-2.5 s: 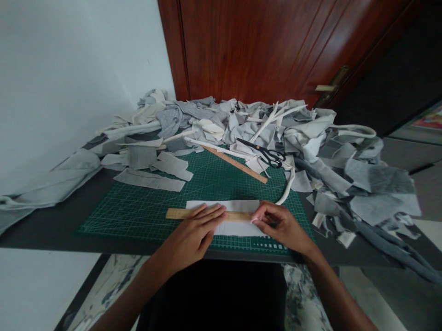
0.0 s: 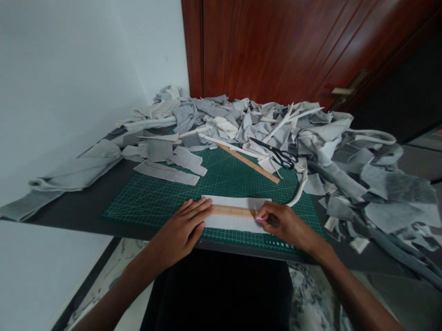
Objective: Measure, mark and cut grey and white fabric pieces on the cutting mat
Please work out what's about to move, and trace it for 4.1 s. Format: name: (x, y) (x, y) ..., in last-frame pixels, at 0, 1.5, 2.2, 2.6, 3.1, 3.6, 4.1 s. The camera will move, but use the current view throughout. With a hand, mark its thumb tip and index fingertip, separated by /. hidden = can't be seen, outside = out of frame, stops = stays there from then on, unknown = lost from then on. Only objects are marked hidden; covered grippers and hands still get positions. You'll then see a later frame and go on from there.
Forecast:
pink tailor's chalk: (260, 218) (213, 201) (213, 203) (212, 203) (208, 212) (205, 217) (204, 216)
left hand: (204, 224)/(218, 205) (195, 228)/(207, 208) (204, 250)/(212, 222) (194, 232)/(208, 222) stops
right hand: (257, 220)/(258, 223) (210, 202)/(212, 201) (209, 205)/(212, 203) (209, 205)/(213, 204) (204, 215)/(206, 215) (201, 216)/(203, 218) (203, 216)/(203, 220)

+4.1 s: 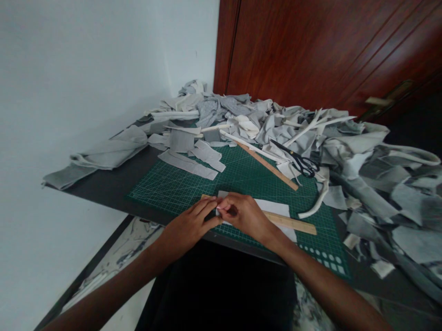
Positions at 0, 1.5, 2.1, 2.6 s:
pink tailor's chalk: (220, 210) (220, 210) (226, 210) (259, 167)
right hand: (220, 210)/(219, 213) (218, 209)/(218, 214) (228, 214)/(229, 217) (261, 200)/(256, 186)

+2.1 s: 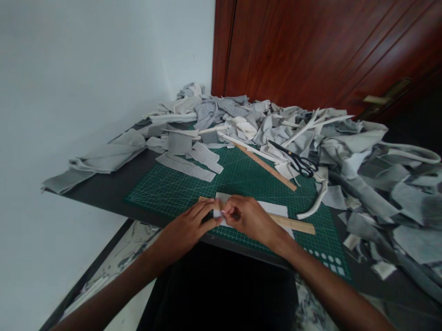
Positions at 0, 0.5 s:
pink tailor's chalk: (224, 212) (257, 169)
right hand: (226, 216)/(226, 219) (259, 201)/(253, 188)

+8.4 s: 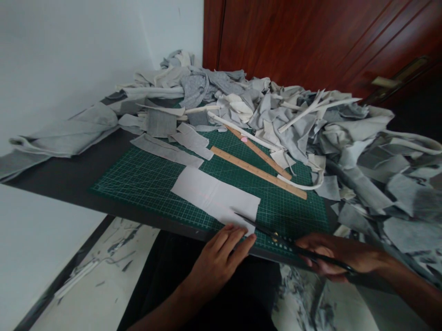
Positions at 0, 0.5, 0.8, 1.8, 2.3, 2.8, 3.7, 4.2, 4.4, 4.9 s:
black tailor's scissors: (286, 242) (281, 241) (280, 240) hidden hidden (279, 236) (264, 229) stops
left hand: (244, 251)/(253, 237) (245, 252)/(248, 245) (245, 251)/(248, 248) (245, 251)/(246, 251) (246, 250)/(246, 250) (244, 252)/(245, 249) (219, 239)/(225, 222) stops
right hand: (317, 272)/(312, 266) (302, 270)/(309, 268) (299, 270)/(309, 266) unknown

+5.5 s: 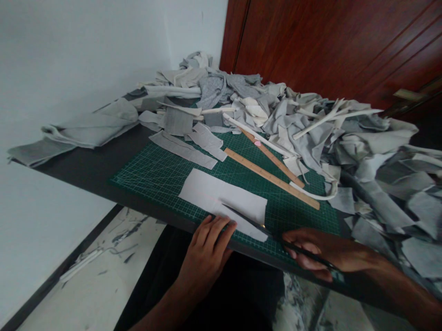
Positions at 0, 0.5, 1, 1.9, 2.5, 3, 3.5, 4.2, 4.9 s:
black tailor's scissors: (275, 236) (266, 230) (256, 225) (255, 225) (257, 222) (256, 223) (256, 223) (256, 224) (248, 220)
left hand: (227, 240)/(236, 224) (229, 240)/(236, 224) (231, 240)/(235, 224) (225, 244)/(213, 214) (226, 245)/(213, 214) (226, 245)/(213, 214) (225, 245)/(214, 214) (192, 217)/(193, 202) (193, 216)/(196, 202)
right hand: (293, 261)/(300, 262) (289, 251)/(291, 249) (275, 244)/(283, 243) (273, 247)/(284, 243) (277, 239)/(285, 238) (282, 236)/(286, 243) (284, 234)/(286, 242) (276, 254)/(280, 242) (268, 249)/(271, 241)

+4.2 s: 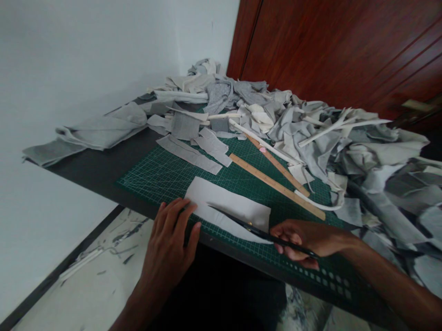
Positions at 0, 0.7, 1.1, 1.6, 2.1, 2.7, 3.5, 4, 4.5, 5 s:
black tailor's scissors: (260, 233) (253, 229) (252, 228) (252, 229) (251, 228) (250, 228) (249, 227) (249, 227) stops
left hand: (196, 222)/(197, 207) (197, 221)/(201, 207) (197, 222)/(201, 208) (197, 222)/(202, 211) (198, 222)/(203, 209) (198, 223)/(205, 210) (201, 223)/(210, 211) (200, 223)/(205, 208) stops
right hand: (282, 266)/(286, 253) (274, 260)/(276, 251) (272, 259)/(275, 250) (272, 260)/(274, 252) (269, 259)/(272, 251) (268, 257)/(269, 251) (266, 263)/(269, 251) (268, 260)/(270, 250) (267, 252)/(271, 248) (269, 252)/(274, 244)

